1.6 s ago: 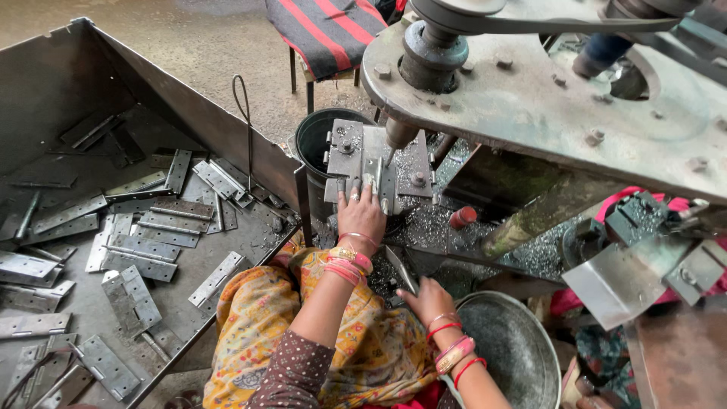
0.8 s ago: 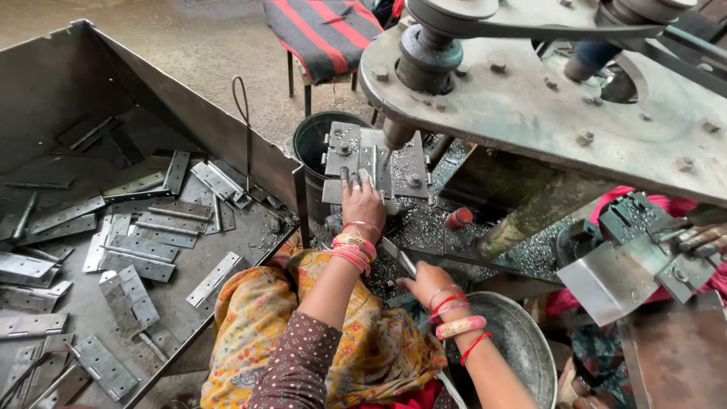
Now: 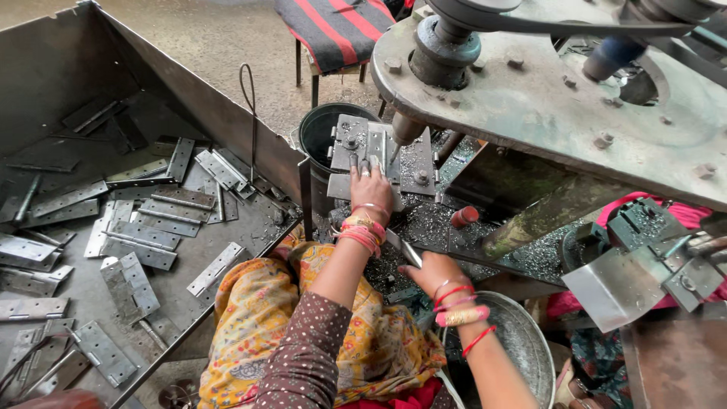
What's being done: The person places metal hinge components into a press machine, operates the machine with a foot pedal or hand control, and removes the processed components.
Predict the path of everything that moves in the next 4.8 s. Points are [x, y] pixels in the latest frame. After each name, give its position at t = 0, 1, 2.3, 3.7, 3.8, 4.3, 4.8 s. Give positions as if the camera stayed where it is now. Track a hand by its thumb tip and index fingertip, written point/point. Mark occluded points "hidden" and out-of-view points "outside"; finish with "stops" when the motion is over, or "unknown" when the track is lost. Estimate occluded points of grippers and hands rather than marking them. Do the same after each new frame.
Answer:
metal press lever: [406, 250] [412, 265] [403, 252] [409, 251] [411, 251] [408, 264] [407, 251]
steel hinge: [382, 150] [371, 134] stops
steel hinge: [129, 287] [129, 287] [325, 200] [382, 182] [382, 191] [381, 180] [382, 180]
left hand: [383, 183]/[377, 173] [369, 199]/[368, 190] [310, 201]/[301, 184] [387, 220]/[378, 210] [387, 227]/[378, 217] [379, 212]/[376, 209] [379, 214]/[376, 214]
right hand: [401, 275]/[423, 272] [408, 282]/[427, 283] [410, 263]/[422, 261] [404, 263]/[427, 263] [404, 264]/[427, 265] [405, 281]/[423, 274] [404, 275]/[425, 274]

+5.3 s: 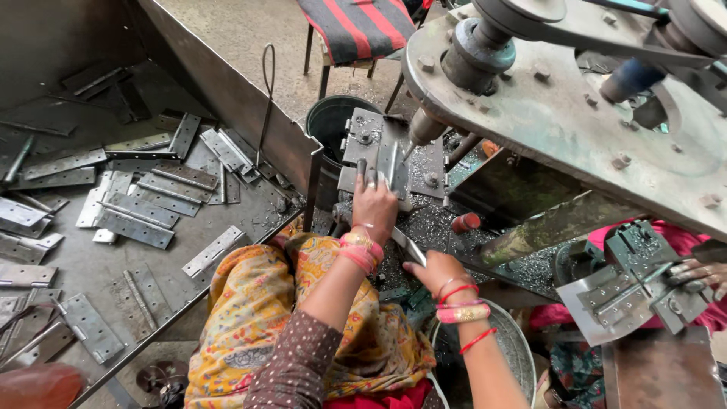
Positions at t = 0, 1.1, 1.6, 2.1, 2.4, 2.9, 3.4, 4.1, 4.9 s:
metal press lever: [409, 248] [403, 258] [400, 261] [402, 275] [406, 252] [419, 262] [410, 255] [410, 253] [402, 264]
steel hinge: [392, 166] [391, 162] [393, 146] [397, 143] [395, 155] [412, 223] [374, 179] [390, 179] [392, 161]
left hand: [389, 199]/[388, 202] [386, 192]/[382, 190] [388, 184]/[385, 185] [387, 171]/[383, 171] [388, 189]/[382, 192] [395, 229]/[398, 218] [392, 202]/[377, 183] [388, 209]/[383, 195] [392, 183]/[383, 171]
right hand: [406, 272]/[428, 274] [399, 282]/[421, 280] [395, 286]/[416, 284] [397, 295]/[417, 297] [417, 253]/[438, 243] [430, 242]/[460, 228] [422, 244]/[452, 229] [413, 246]/[447, 230] [401, 284]/[422, 279]

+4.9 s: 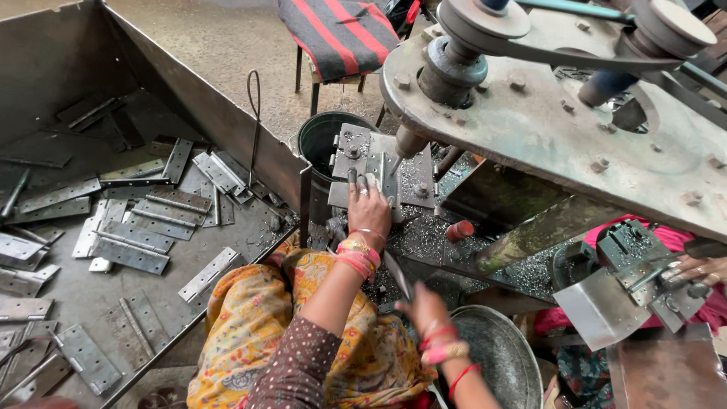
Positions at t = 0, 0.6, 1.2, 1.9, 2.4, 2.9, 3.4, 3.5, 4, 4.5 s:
metal press lever: [398, 276] [395, 274] [403, 285] [408, 253] [416, 252] [398, 251] [398, 264] [396, 266] [395, 270] [397, 259]
steel hinge: [382, 176] [382, 161] [389, 154] [377, 155] stops
steel hinge: [129, 253] [129, 253] [129, 253] [129, 253] [156, 249] [184, 246] [359, 198] [365, 203] [375, 188] [376, 193]
left hand: [383, 197]/[374, 185] [381, 191]/[377, 183] [381, 185]/[378, 179] [198, 261]/[175, 224] [150, 243]/[162, 236] [178, 259]/[183, 245] [363, 210]/[347, 190] [380, 223]/[361, 197] [377, 205]/[368, 195] [372, 217]/[369, 207]
right hand: [397, 297]/[418, 291] [395, 294]/[415, 291] [398, 302]/[418, 302] [434, 270]/[449, 257] [442, 270]/[461, 263] [421, 270]/[432, 267] [399, 273]/[413, 272] [397, 274]/[412, 275] [393, 284]/[413, 286] [394, 282]/[414, 283]

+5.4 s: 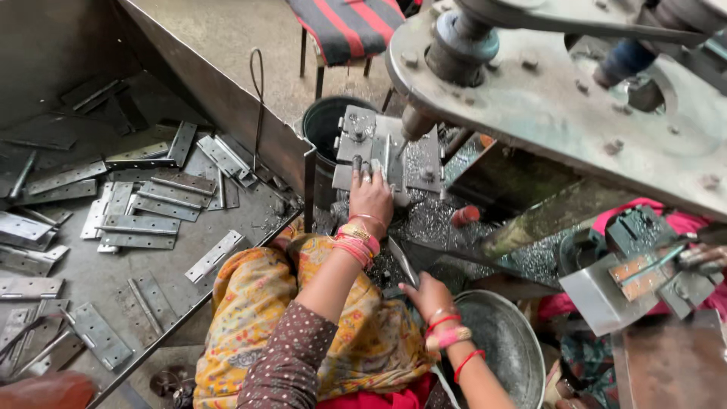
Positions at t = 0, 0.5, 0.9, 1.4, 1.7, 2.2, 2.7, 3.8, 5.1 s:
metal press lever: [402, 261] [405, 267] [411, 249] [406, 245] [420, 252] [409, 250] [413, 253] [411, 260] [424, 264]
steel hinge: [386, 159] [391, 149] [393, 143] [390, 154] [394, 208] [352, 185] [388, 189] [394, 154] [395, 136]
left hand: [384, 195]/[379, 185] [387, 183]/[384, 173] [387, 170]/[383, 158] [383, 190]/[382, 193] [390, 224]/[389, 210] [387, 191]/[387, 180] [391, 208]/[382, 193] [391, 190]/[384, 177] [387, 178]/[387, 166]
right hand: [398, 292]/[417, 293] [401, 288]/[421, 289] [411, 268]/[431, 274] [416, 251]/[431, 254] [431, 236]/[450, 230] [429, 236]/[447, 231] [423, 240]/[437, 239] [409, 289]/[427, 286] [419, 283]/[438, 280]

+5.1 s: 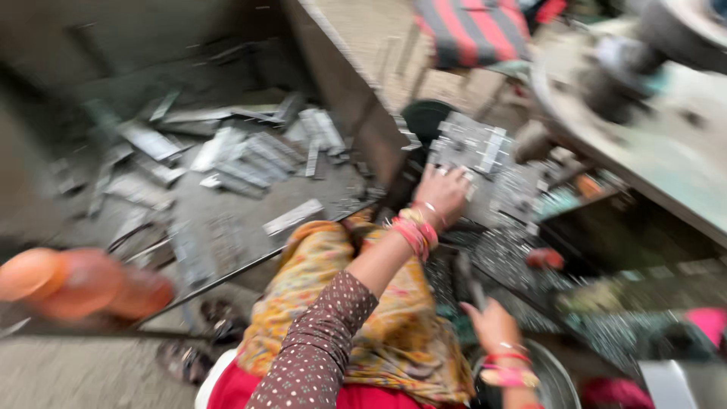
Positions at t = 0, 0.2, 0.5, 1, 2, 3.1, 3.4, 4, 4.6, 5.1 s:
metal press lever: [471, 284] [480, 262] [479, 260] [480, 260] [467, 267] [463, 263] [459, 273] [466, 259] stops
steel hinge: [241, 180] [241, 180] [243, 184] [225, 185] [479, 207] [481, 188] [481, 178] [484, 171] [472, 193] [480, 180]
left hand: [464, 188]/[466, 177] [372, 190]/[368, 175] [244, 205]/[254, 167] [241, 199]/[247, 175] [455, 242]/[447, 213] [454, 209]/[452, 198] [459, 197]/[457, 181] [460, 198]/[454, 190] [453, 218]/[449, 207] [459, 212]/[452, 209]
right hand: [462, 301]/[481, 304] [503, 279]/[519, 278] [507, 284]/[526, 281] [506, 279]/[522, 279] [469, 270]/[481, 272] [455, 286]/[475, 289] [453, 289]/[474, 293] [458, 280]/[477, 288] [459, 273]/[481, 283] [460, 272]/[480, 283]

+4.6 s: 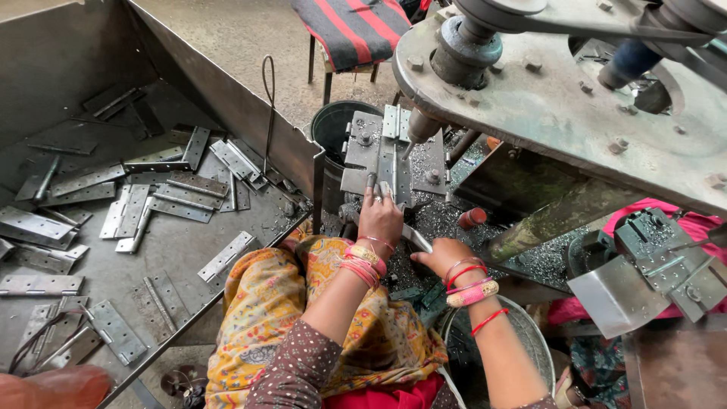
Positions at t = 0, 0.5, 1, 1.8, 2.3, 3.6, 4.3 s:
steel hinge: [394, 178] [397, 165] [396, 162] [395, 163] [396, 156] [401, 142] [398, 185]
left hand: [393, 205]/[387, 196] [397, 198]/[391, 197] [394, 190]/[387, 186] [395, 192]/[389, 192] [393, 190]/[385, 187] [396, 168]/[391, 165] [403, 218]/[396, 209]
right hand: [414, 256]/[437, 258] [414, 255]/[436, 259] [411, 274]/[431, 274] [415, 266]/[433, 267] [418, 269]/[436, 269] [421, 270]/[439, 273] [431, 235]/[454, 226]

